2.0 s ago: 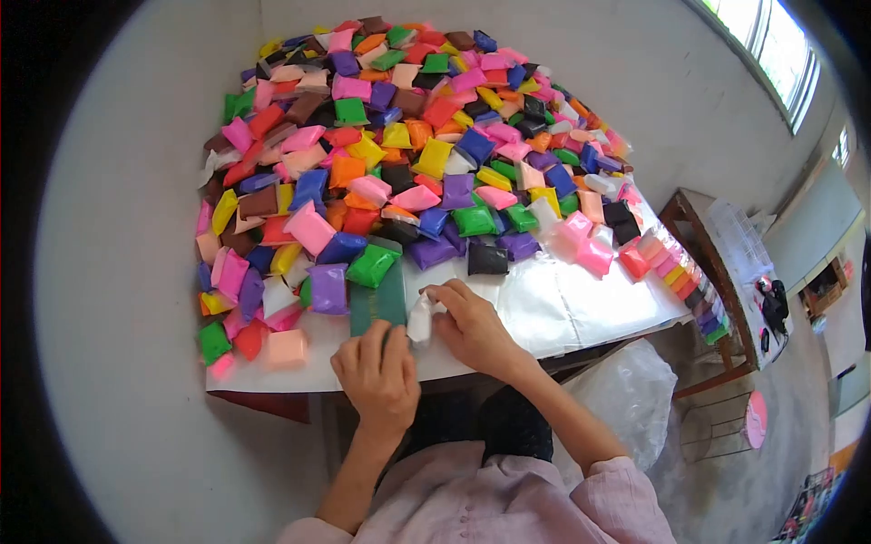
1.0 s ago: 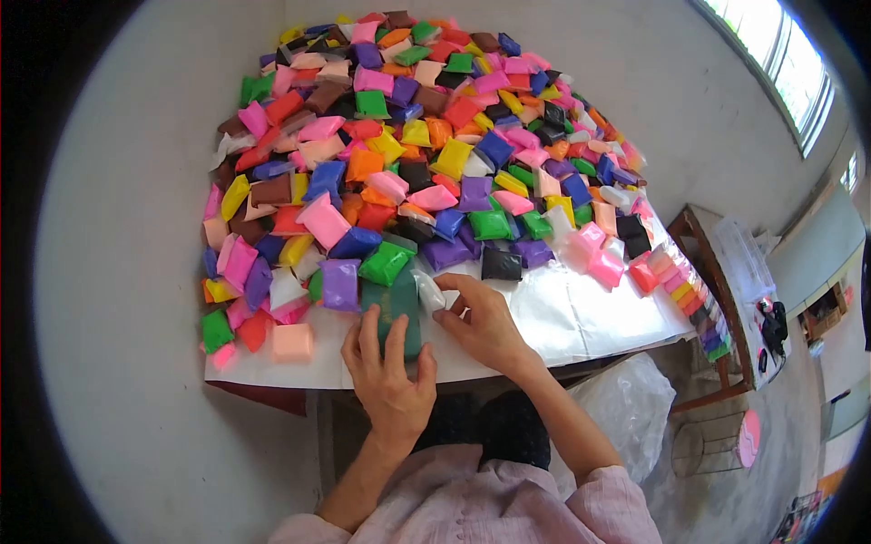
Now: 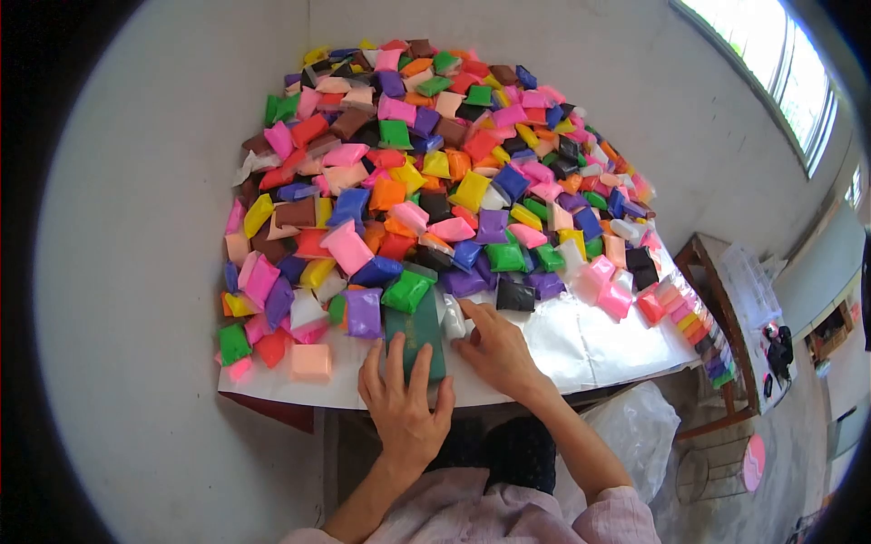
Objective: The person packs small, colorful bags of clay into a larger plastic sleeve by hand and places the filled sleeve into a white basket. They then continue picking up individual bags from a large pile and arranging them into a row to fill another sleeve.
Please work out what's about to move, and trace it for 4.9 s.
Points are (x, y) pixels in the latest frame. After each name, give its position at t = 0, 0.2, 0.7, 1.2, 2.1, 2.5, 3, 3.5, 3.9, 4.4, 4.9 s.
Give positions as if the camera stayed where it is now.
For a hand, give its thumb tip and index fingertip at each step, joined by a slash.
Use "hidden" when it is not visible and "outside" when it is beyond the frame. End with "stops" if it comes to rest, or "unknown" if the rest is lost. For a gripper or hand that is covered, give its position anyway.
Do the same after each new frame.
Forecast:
peach clay bag: (559, 218) (559, 218) (559, 218) (559, 218) (573, 214) (580, 212) (551, 375) (559, 370) (560, 370) (565, 377) (496, 320)
left hand: (440, 382)/(427, 347) (461, 357)/(453, 318) (462, 336)/(465, 299) (468, 340)/(470, 300) (507, 389)/(524, 374) (507, 385)/(526, 369) (535, 392)/(532, 373) (539, 386)/(534, 383) (535, 389)/(532, 386) (529, 392)/(525, 385) (467, 337)/(469, 295)
right hand: (458, 347)/(460, 301) (456, 345)/(453, 304) (462, 341)/(458, 305) (461, 344)/(463, 301) (553, 223)/(557, 207) (581, 211)/(587, 195) (558, 356)/(561, 327) (554, 391)/(566, 392) (555, 395)/(566, 398) (561, 394)/(548, 388) (486, 338)/(494, 311)

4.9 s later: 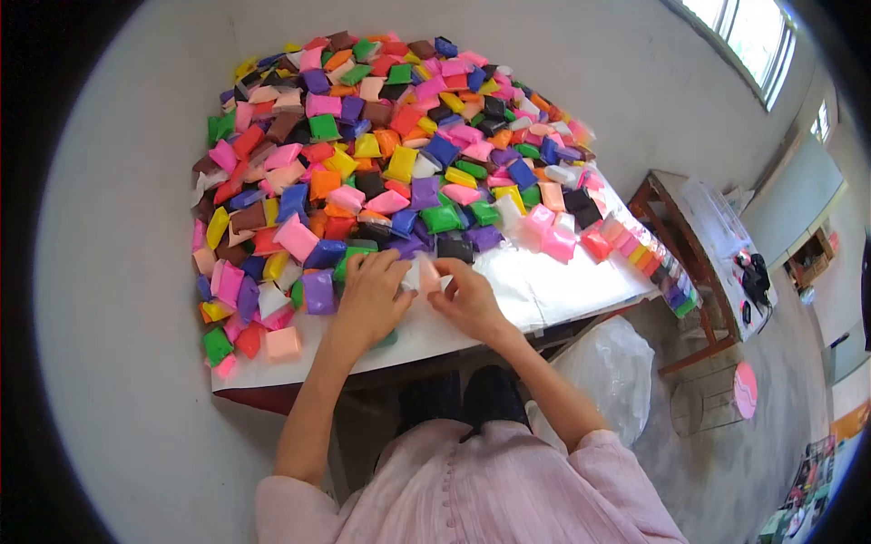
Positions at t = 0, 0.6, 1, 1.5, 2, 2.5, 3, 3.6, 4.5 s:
white clay bag: (411, 276) hidden hidden hidden hidden (390, 278) stops
peach clay bag: (429, 276) (411, 279) stops
pink clay bag: (559, 243) (559, 243) (559, 243) (559, 243) (549, 258) (539, 272) (538, 275) (522, 266) (423, 280)
left hand: (411, 296)/(406, 258) (410, 301)/(414, 250) (414, 297)/(413, 268) (421, 298)/(419, 267) (421, 301)/(423, 266) (525, 293)/(522, 277) (522, 285)/(518, 280) (508, 289)/(511, 280) (373, 245)/(385, 224)
right hand: (429, 294)/(433, 269) (420, 301)/(419, 277) (416, 304)/(417, 275) (551, 263)/(562, 240) (548, 274)/(564, 261) (536, 292)/(552, 289) (539, 291)/(550, 291) (556, 298)/(558, 297) (435, 297)/(432, 266)

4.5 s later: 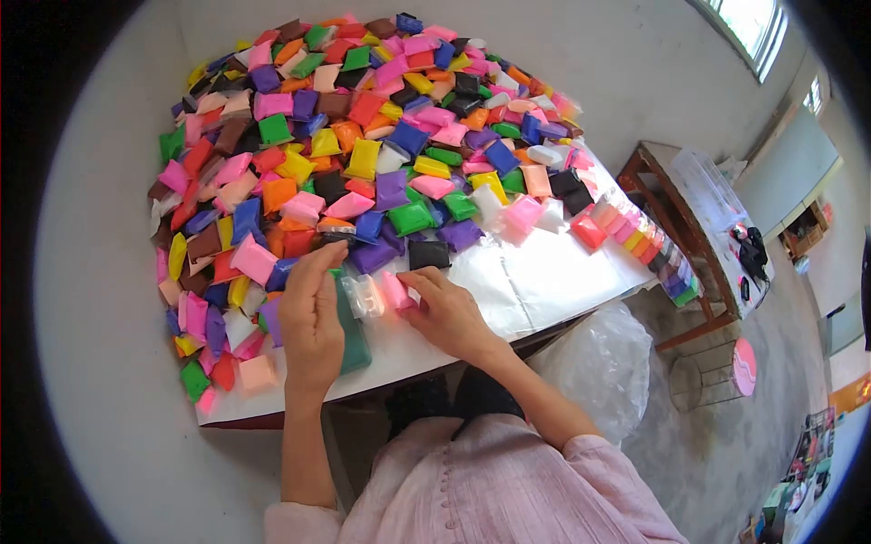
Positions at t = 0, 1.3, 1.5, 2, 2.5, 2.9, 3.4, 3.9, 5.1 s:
hot pink clay bag: (435, 117) (435, 117) (435, 117) (428, 114) (485, 292) (486, 290) (480, 289) (481, 294) (448, 276)
left hand: (324, 273)/(337, 244) (407, 309)/(404, 281) (435, 342)/(438, 315) (473, 360)/(476, 344) (469, 345)/(470, 325) (469, 318)/(459, 299) (471, 310)/(460, 304) (469, 317)/(462, 321) (418, 324)/(423, 299)
right hand: (408, 311)/(402, 277) (508, 223)/(510, 196) (501, 203)/(506, 178) (442, 119)/(441, 110) (515, 301)/(492, 281) (491, 320)/(501, 307) (499, 316)/(504, 308) (499, 318)/(507, 315) (445, 296)/(446, 267)

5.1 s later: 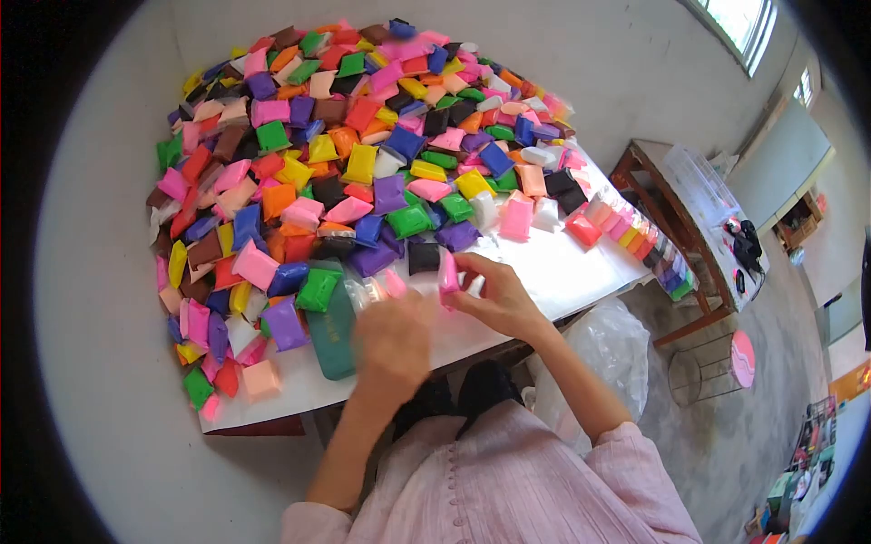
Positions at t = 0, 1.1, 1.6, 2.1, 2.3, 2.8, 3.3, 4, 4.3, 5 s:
hot pink clay bag: (448, 276) (418, 289) (413, 283) (413, 283) (413, 283) (413, 283) (413, 283) (417, 287) (417, 288) (420, 302)
yellow clay bag: (474, 185) (465, 188) (499, 259) (489, 293) (488, 290) (487, 295) (487, 297) (431, 276) (429, 279) (430, 287)
left hand: (420, 324)/(426, 298) (419, 299)/(413, 270) (428, 327)/(429, 298) (471, 326)/(463, 303) (472, 314)/(466, 307) (477, 321)/(471, 321) (473, 335)/(474, 320) (429, 301)/(413, 239) (427, 304)/(416, 238) (441, 304)/(441, 265)
right hand: (446, 296)/(446, 268) (470, 174)/(469, 163) (493, 248)/(476, 245) (502, 324)/(516, 305) (495, 321)/(509, 313) (502, 319)/(514, 319) (484, 305)/(499, 293) (451, 291)/(437, 254) (448, 300)/(434, 260) (444, 299)/(443, 268)

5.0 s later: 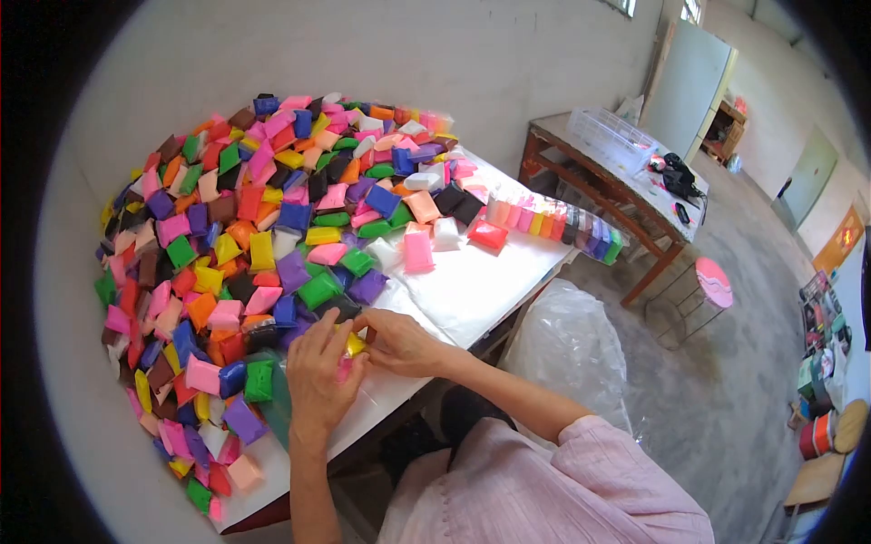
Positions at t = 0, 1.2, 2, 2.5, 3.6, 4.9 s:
orange clay bag: (242, 234) (242, 234) (306, 256) (364, 274) (425, 320) (363, 328)
left hand: (361, 360)/(348, 326) (364, 364)/(346, 337) (347, 358)/(338, 351) (400, 412)/(399, 386) (422, 346)/(415, 347) (332, 345)/(323, 318)
right hand: (368, 353)/(356, 326) (291, 256)/(289, 249) (244, 245)/(236, 226) (377, 273)/(367, 249) (446, 337)/(454, 332) (374, 350)/(352, 313)

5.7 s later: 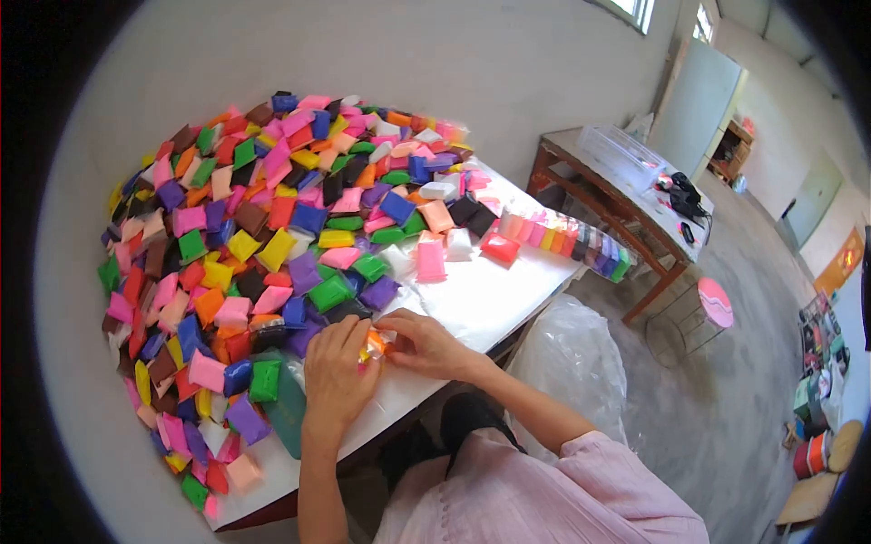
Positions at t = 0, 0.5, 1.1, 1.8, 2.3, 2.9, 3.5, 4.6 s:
red clay bag: (276, 280) (276, 280) (276, 280) (354, 275) (438, 340) (437, 337) (442, 341) (430, 340)
left hand: (373, 359)/(363, 323) (414, 372)/(412, 344) (408, 380)/(407, 361) (409, 384)/(404, 365) (450, 370)/(428, 350) (438, 365)/(433, 366) (440, 373)/(434, 374) (434, 375)/(429, 374)
right hand: (391, 356)/(377, 328) (393, 364)/(379, 323) (329, 274)/(317, 262) (365, 282)/(377, 267) (466, 350)/(469, 338) (462, 352)/(468, 347) (474, 345)/(476, 335) (425, 353)/(453, 335)

